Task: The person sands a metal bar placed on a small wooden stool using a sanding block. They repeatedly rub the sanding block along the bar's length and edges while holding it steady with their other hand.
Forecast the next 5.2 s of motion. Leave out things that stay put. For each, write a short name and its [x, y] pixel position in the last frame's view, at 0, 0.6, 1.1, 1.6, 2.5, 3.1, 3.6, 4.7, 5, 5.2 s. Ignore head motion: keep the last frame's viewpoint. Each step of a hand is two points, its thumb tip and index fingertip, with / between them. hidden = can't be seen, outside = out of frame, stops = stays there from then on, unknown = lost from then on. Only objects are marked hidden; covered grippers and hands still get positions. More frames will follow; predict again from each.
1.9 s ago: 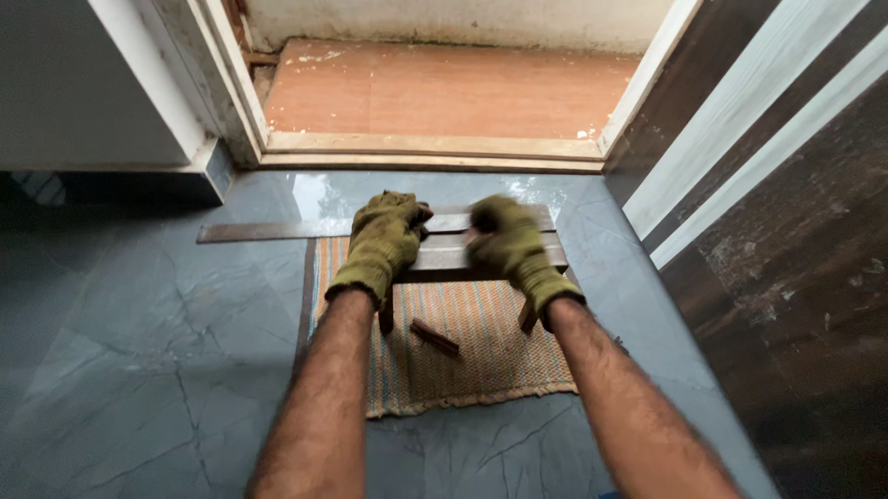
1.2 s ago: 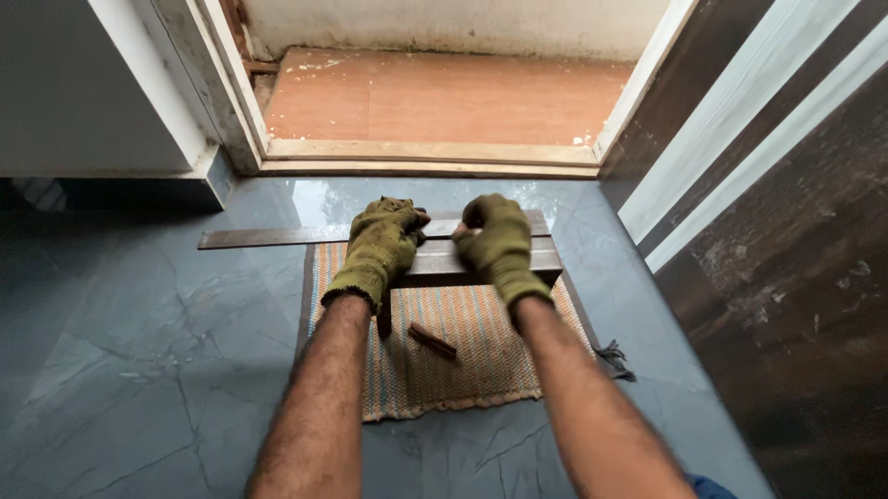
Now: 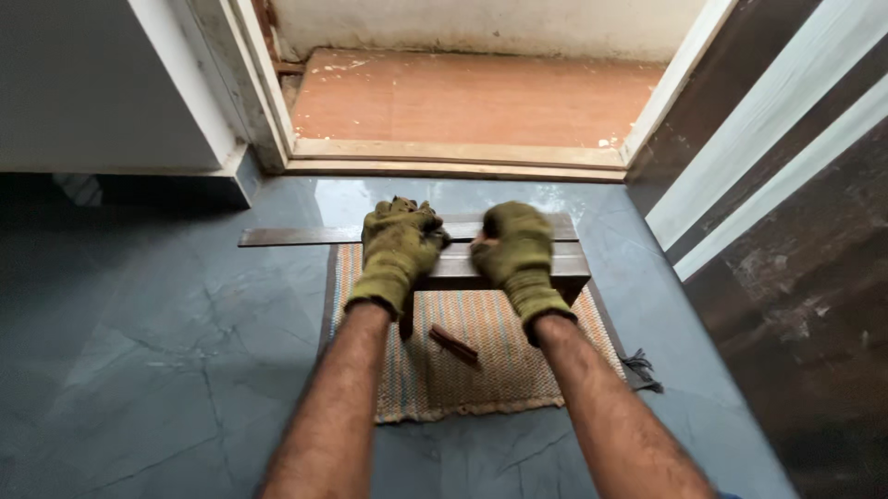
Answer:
long flat metal bar: [382, 233] [386, 226] [402, 226] [408, 225] [445, 227] [476, 227] [476, 226] [502, 225] stops
small sanding block: [484, 237] [490, 231] [496, 231] [492, 236] [512, 238] [510, 238] [513, 229] [484, 232] [506, 225] [508, 222]
left hand: [445, 241]/[434, 231] [451, 230]/[440, 218] [461, 225]/[451, 215] [474, 234]/[473, 219] [456, 235]/[442, 224] [478, 231]/[465, 223] [455, 233]/[441, 217] [429, 229]/[422, 212] [445, 233]/[436, 220] [449, 234]/[439, 219]
right hand: [483, 238]/[480, 237] [490, 231]/[488, 224] [485, 229]/[493, 220] [497, 228]/[494, 209] [525, 225]/[522, 211] [522, 233]/[517, 216] [509, 225]/[513, 215] [493, 228]/[490, 221] [504, 227]/[502, 218] [508, 226]/[502, 217]

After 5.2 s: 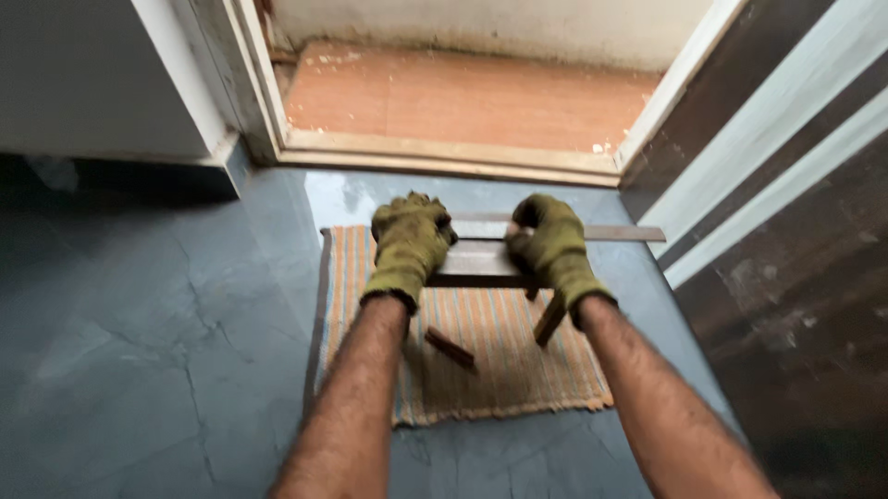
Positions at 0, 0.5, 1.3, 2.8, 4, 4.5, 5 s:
long flat metal bar: [513, 230] [526, 233] [541, 230] [543, 226] [557, 221] [551, 226] [550, 225]
small sanding block: [516, 230] [491, 244] [499, 236] [484, 231] [471, 231] [469, 234] [476, 237]
left hand: [457, 240]/[446, 224] [463, 237]/[453, 225] [480, 233]/[473, 221] [451, 230]/[440, 223] [461, 238]/[457, 222] stops
right hand: [516, 234]/[510, 225] [496, 239]/[497, 231] [495, 237]/[497, 224] [484, 233]/[481, 225] [473, 230]/[468, 219] [467, 232]/[471, 222] [476, 237]/[478, 226]

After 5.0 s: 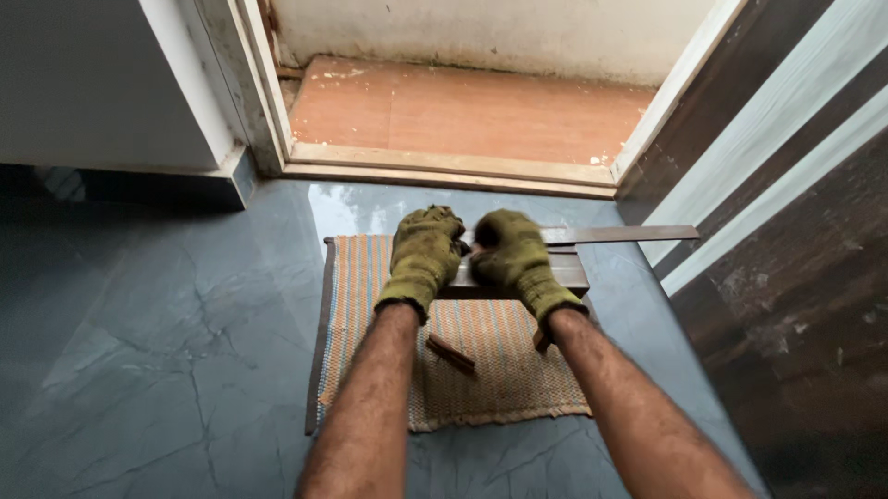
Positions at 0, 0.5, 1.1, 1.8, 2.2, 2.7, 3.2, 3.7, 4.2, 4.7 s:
long flat metal bar: [552, 236] [552, 240] [545, 245] [528, 244] [532, 244] [538, 243] [500, 253] [467, 249] [455, 251] [447, 251]
small sanding block: [480, 247] [487, 250] [475, 259] [487, 257] [477, 255] [492, 251] [490, 258] [472, 263] [499, 251] [491, 256]
left hand: [462, 243]/[460, 233] [456, 248]/[451, 235] [442, 251]/[439, 233] [421, 251]/[418, 234] [454, 247]/[457, 233] [454, 252]/[468, 241] [433, 259]/[428, 241] [399, 256]/[396, 245] [377, 257]/[375, 242] [393, 245]/[392, 223]

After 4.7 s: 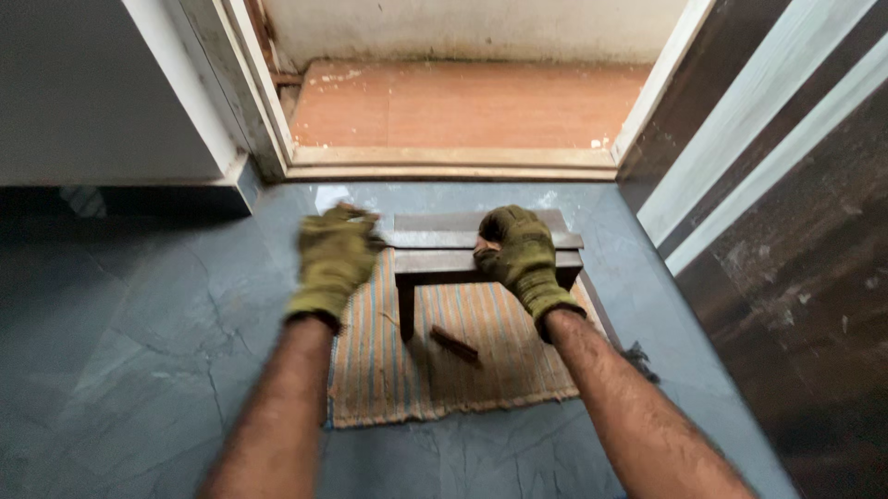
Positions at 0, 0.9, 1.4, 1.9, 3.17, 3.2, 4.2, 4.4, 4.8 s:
long flat metal bar: [441, 240] [436, 234] [438, 233] [440, 231] [423, 231] [423, 230] [398, 236] stops
small sanding block: [486, 243] [503, 235] [512, 237] [464, 250] [539, 236] [532, 237] [485, 191] [409, 147] [434, 172]
left hand: [387, 236]/[386, 215] [440, 243]/[431, 229] [437, 242]/[431, 231] [449, 227]/[439, 212] [422, 236]/[407, 217] [426, 234]/[408, 212] [451, 235]/[442, 220] [434, 230]/[430, 212] [429, 228]/[432, 216]
right hand: [489, 241]/[489, 234] [501, 237]/[499, 228] [514, 246]/[510, 235] [463, 258]/[462, 230] [524, 247]/[527, 231] [525, 249]/[529, 232] [485, 191]/[482, 164] [428, 139]/[412, 130] [428, 170]/[423, 156]

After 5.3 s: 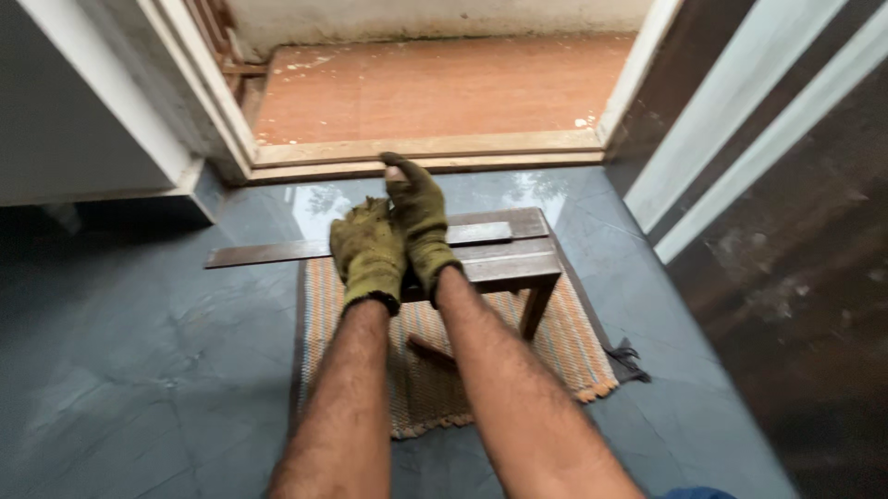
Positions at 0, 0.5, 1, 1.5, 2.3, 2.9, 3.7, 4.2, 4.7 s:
long flat metal bar: [361, 245] [364, 243] [360, 243] [356, 245] [352, 233] stops
small sanding block: [395, 176] [389, 179] [442, 175] [659, 236] [502, 245] [543, 226] [497, 257] [498, 232] [481, 255]
left hand: [389, 217]/[379, 191] [385, 227]/[377, 219] [399, 209]/[375, 224] [407, 210]/[377, 219] [442, 237]/[434, 231] [448, 236]/[437, 231] [459, 234]/[449, 222] stops
right hand: [387, 168]/[383, 154] [381, 176]/[376, 162] [434, 176]/[431, 158] [654, 232]/[655, 227] [504, 238]/[499, 226] [538, 236]/[545, 216] [497, 254]/[490, 236] [497, 245]/[492, 224] [502, 249]/[485, 238]

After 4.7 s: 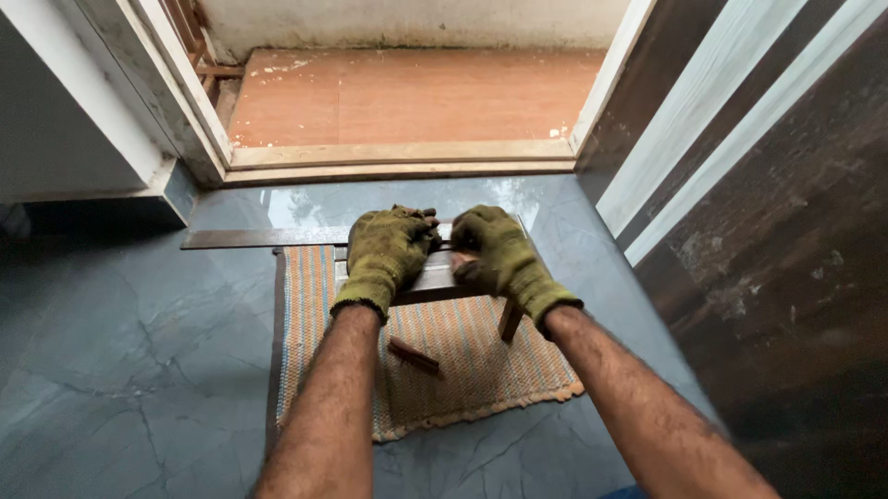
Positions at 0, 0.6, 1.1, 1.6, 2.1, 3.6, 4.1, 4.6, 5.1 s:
small sanding block: [462, 255] [445, 256] [456, 251] [460, 245] [459, 243] [453, 244] [453, 246] [452, 242] [457, 234]
left hand: [441, 237]/[436, 227] [434, 235]/[435, 228] [434, 237]/[434, 226] [420, 228]/[419, 223] [417, 226]/[414, 226] [427, 225]/[416, 227] [428, 237]/[407, 217] [427, 244]/[412, 226] [429, 238]/[420, 227]
right hand: [482, 249]/[466, 239] [443, 254]/[444, 232] [450, 257]/[448, 229] [463, 236]/[452, 225] [461, 253]/[445, 232] [461, 255]/[455, 228] [452, 256]/[448, 219] [454, 248]/[450, 218] [454, 246]/[453, 216]

